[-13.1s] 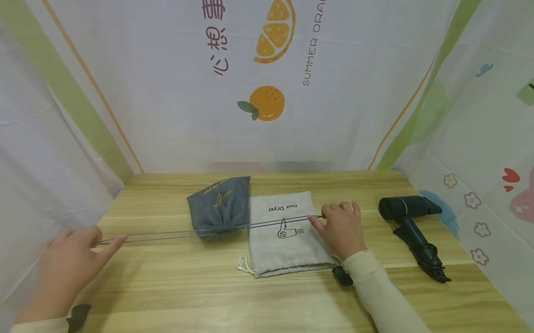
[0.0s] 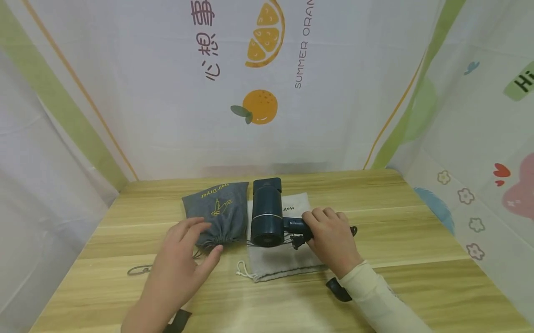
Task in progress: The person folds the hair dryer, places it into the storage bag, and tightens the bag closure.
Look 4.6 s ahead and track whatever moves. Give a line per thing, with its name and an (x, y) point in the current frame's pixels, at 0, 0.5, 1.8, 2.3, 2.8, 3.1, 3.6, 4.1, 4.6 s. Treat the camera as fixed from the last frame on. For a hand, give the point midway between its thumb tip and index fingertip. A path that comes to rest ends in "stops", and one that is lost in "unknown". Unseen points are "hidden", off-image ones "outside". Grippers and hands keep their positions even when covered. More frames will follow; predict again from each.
dark blue folding hair dryer: (276, 219) (271, 221) (266, 222) (266, 224) stops
left hand: (211, 239) (261, 237) (269, 235) (265, 235) (263, 234) (263, 235) stops
right hand: (303, 228) (298, 229) (293, 231) (293, 233) (293, 231) (292, 230) (292, 231) stops

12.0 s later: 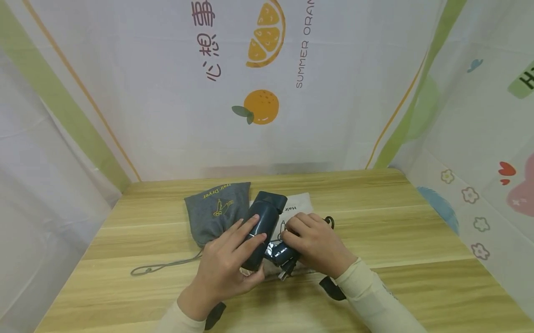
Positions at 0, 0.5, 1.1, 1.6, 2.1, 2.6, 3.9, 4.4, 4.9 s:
left hand: (258, 249) (259, 250) (257, 253) (257, 252) (258, 251) (259, 253) (262, 257) stops

